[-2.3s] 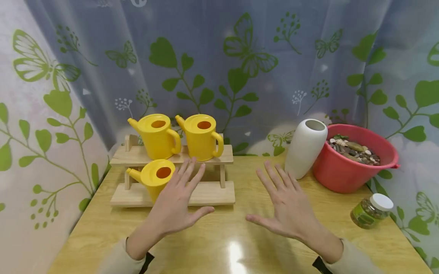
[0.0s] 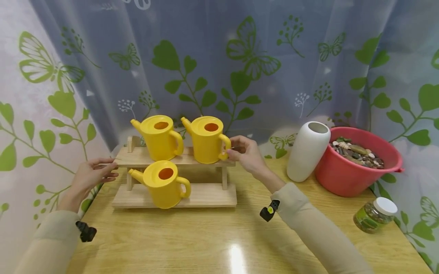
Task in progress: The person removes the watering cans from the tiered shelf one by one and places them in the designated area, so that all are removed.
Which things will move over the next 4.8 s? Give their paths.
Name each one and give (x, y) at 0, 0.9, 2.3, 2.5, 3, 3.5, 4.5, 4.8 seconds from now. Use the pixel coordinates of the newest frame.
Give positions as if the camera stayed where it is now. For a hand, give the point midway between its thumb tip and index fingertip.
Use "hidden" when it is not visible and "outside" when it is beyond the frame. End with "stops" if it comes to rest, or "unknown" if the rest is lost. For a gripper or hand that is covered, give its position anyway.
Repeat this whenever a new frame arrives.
yellow watering can: (208, 141) (247, 136) (244, 165) stops
right hand: (227, 146) (262, 150) (250, 174) (248, 175) (249, 164) (207, 170) (186, 183) (187, 184)

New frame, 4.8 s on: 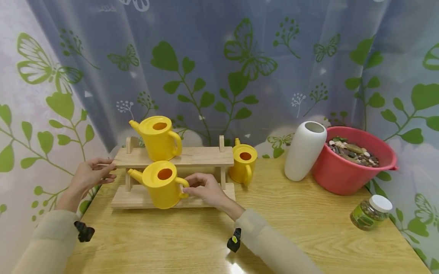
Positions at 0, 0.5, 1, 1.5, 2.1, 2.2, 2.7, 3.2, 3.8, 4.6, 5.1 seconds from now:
yellow watering can: (163, 186) (171, 190) (197, 190) (242, 178) (276, 151) (277, 152) (275, 162) (271, 164) stops
right hand: (185, 184) (195, 189) (221, 190) (265, 183) (291, 161) (291, 160) (283, 168) (275, 170) (278, 166) (216, 145) (187, 140)

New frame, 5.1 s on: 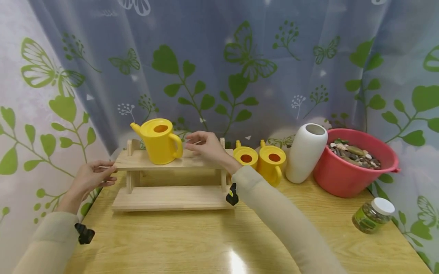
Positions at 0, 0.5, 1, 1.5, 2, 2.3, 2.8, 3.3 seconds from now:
yellow watering can: (160, 142) (160, 142) (172, 147) (200, 149) (238, 158) (270, 163) (303, 188) (301, 200)
right hand: (187, 142) (177, 144) (191, 148) (219, 153) (257, 165) (284, 175) (311, 200) (305, 210)

